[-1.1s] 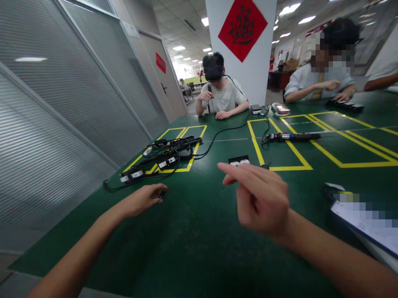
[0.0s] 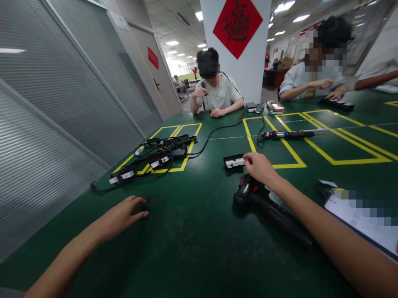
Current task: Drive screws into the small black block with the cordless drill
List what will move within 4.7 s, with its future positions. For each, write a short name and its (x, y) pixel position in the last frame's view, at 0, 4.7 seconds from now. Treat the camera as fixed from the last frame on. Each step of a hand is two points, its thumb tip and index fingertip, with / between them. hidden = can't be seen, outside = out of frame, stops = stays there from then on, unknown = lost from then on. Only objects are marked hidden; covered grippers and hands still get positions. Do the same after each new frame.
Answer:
right hand: (242, 162)/(242, 156) (144, 213)/(149, 202)

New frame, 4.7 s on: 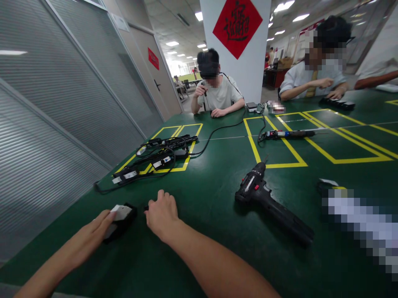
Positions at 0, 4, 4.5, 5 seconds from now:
right hand: (148, 212)/(153, 201) (123, 216)/(127, 215) (128, 217)/(130, 213) (130, 216)/(133, 213)

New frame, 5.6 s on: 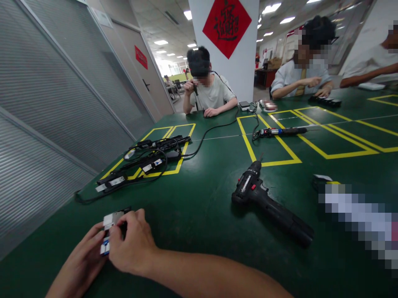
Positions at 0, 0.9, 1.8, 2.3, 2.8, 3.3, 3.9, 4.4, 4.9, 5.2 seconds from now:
small black block with white labels: (112, 232) (159, 207) (226, 169) (216, 184) (215, 186) (217, 184) (226, 167) (234, 165) stops
black and red cordless drill: (259, 195) (259, 195) (259, 195) (259, 195) (259, 195) (259, 195) (259, 193) (259, 191) (259, 191) (290, 181)
left hand: (113, 235)/(112, 223) (163, 206)/(166, 192) (223, 164)/(232, 161) (216, 178)/(221, 174) (215, 178)/(219, 180) (218, 180)/(219, 174) (230, 170)/(228, 161) (236, 170)/(240, 159) (237, 168)/(233, 159) (236, 168)/(233, 160)
right hand: (115, 231)/(118, 224) (161, 209)/(164, 207) (232, 176)/(241, 160) (220, 185)/(216, 184) (219, 185)/(217, 185) (221, 182)/(220, 179) (253, 180)/(249, 176) (256, 202)/(254, 177) (259, 198)/(260, 170) (275, 179)/(271, 178)

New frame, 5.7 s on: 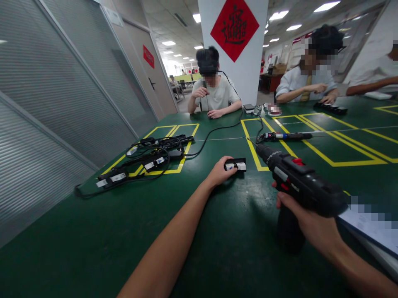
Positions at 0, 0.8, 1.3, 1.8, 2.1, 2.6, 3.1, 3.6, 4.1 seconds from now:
black and red cordless drill: (297, 194) (285, 203) (288, 206) (290, 205) (291, 204) (292, 203) (287, 203) (293, 199) (293, 199)
right hand: (279, 192)/(277, 186) (274, 201)/(273, 207) (273, 205)/(272, 211) (274, 205)/(275, 215) (274, 204)/(272, 207) (273, 202)/(270, 200) (271, 204)/(267, 172) (272, 199)/(281, 215) (273, 197)/(274, 205)

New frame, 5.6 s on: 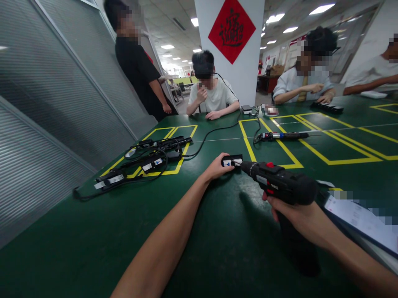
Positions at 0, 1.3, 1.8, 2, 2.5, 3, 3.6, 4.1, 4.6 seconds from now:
right hand: (269, 196)/(265, 198) (269, 194)/(265, 199) (269, 195)/(266, 201) (269, 195)/(266, 203) (268, 196)/(272, 210) (269, 196)/(267, 200) (269, 195)/(265, 200) (268, 195)/(267, 202) (268, 196)/(275, 215)

